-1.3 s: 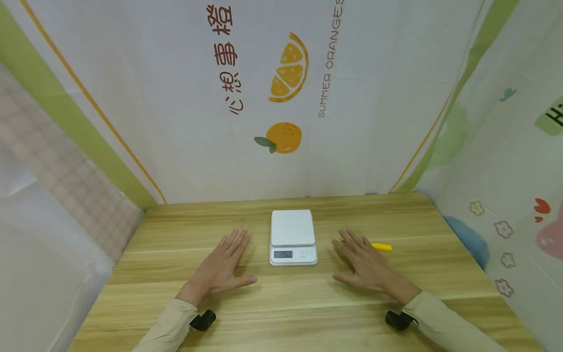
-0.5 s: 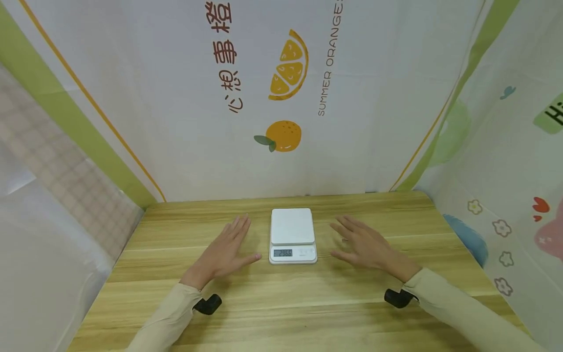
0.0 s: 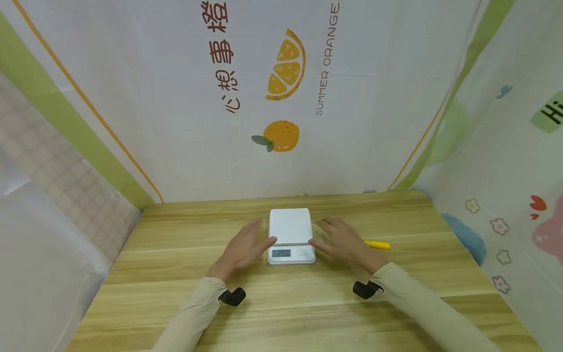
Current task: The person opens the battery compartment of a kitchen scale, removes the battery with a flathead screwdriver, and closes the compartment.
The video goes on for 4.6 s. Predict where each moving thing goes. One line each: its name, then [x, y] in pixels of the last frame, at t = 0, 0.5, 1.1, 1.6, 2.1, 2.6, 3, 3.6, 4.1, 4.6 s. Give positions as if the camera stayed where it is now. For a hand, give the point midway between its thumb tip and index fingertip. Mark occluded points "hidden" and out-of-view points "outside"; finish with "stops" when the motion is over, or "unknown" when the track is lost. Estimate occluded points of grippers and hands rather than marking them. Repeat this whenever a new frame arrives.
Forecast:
white kitchen scale: [291, 235] [291, 236] [292, 236] [291, 234] [290, 231] [289, 225] [292, 225] [295, 241] [295, 244] [295, 247]
left hand: [263, 229] [270, 235] [268, 239] [269, 230] [267, 228] [265, 228] [266, 234] [268, 241] stops

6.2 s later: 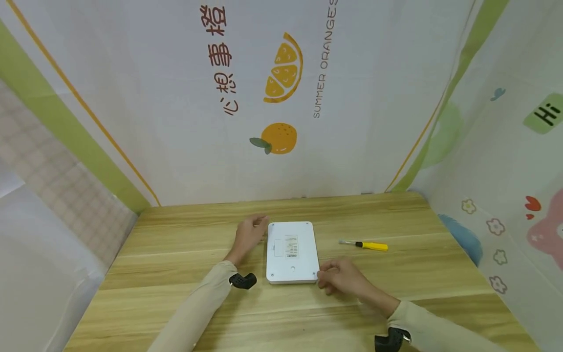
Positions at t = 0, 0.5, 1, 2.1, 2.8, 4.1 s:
small white battery cover: [279, 247] [279, 247] [279, 247] [279, 247] [279, 247] [291, 251]
left hand: [265, 217] [269, 224] [260, 232] [261, 262] [261, 259] [262, 257]
right hand: [314, 275] [312, 276] [317, 262] [311, 220] [304, 221] [288, 255]

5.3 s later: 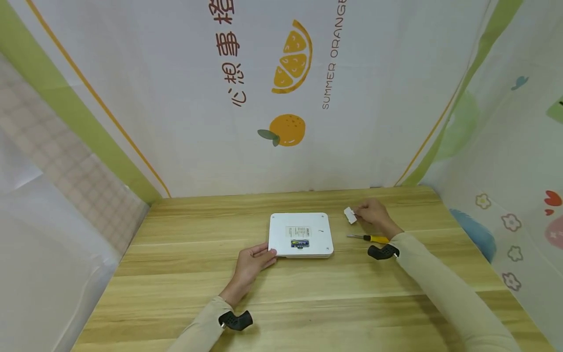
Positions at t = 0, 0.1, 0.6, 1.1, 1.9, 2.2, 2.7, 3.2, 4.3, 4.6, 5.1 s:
yellow-handled screwdriver: [372, 239] [372, 239] [372, 239] [372, 239] [373, 237] [373, 230] [356, 213] [331, 226] [320, 230] [321, 230] [332, 230]
right hand: [351, 214] [352, 215] [356, 214] [366, 226] [375, 240] [372, 229] [354, 207] [327, 220] [315, 226] [318, 225] [331, 224]

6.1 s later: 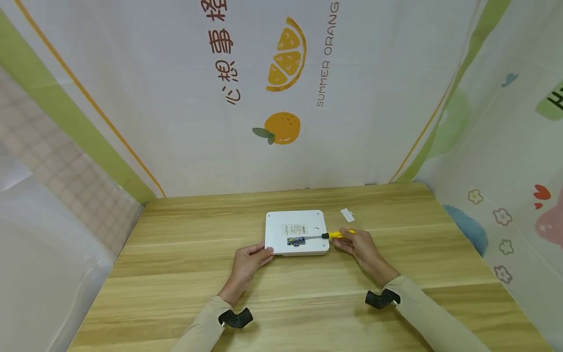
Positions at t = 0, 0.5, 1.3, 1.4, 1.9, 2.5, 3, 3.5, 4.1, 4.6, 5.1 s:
yellow-handled screwdriver: [332, 235] [332, 229] [325, 228] [325, 228] [322, 228] [327, 229] [331, 234] [331, 236] [343, 230] [363, 230] [366, 231]
right hand: [335, 231] [335, 224] [325, 224] [324, 224] [319, 226] [326, 224] [332, 229] [332, 233] [346, 225] [366, 225] [368, 234]

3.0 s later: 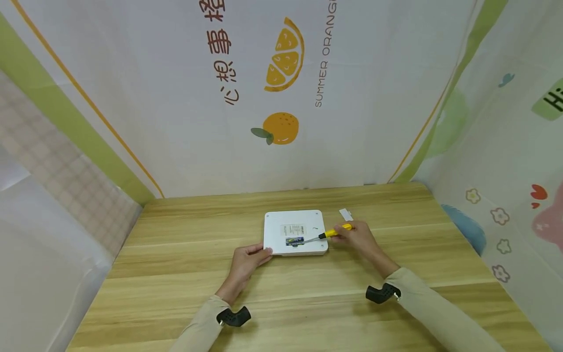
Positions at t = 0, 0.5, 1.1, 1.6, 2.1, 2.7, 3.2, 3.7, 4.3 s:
yellow-handled screwdriver: [330, 234] [329, 235] [346, 231] [365, 231] [368, 232] [368, 234] [364, 237] stops
right hand: [331, 229] [330, 233] [345, 225] [365, 225] [367, 234] [368, 238] [362, 227] [318, 230] [296, 241]

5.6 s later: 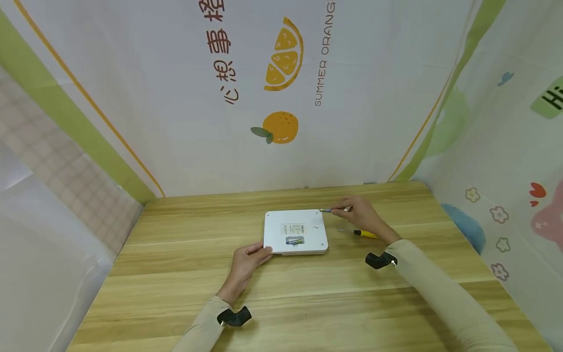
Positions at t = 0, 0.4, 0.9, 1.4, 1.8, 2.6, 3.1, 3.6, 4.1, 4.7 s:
blue-green battery: [327, 210] [335, 219] stops
blue-green battery: [296, 241] [296, 241] [296, 241] [296, 241] [296, 241] [292, 241] [293, 241] [293, 237] [310, 216] [333, 218]
right hand: [327, 213] [334, 220] [333, 222] [334, 222] [331, 216] [288, 243] [289, 244] [290, 239] [306, 220] [328, 221]

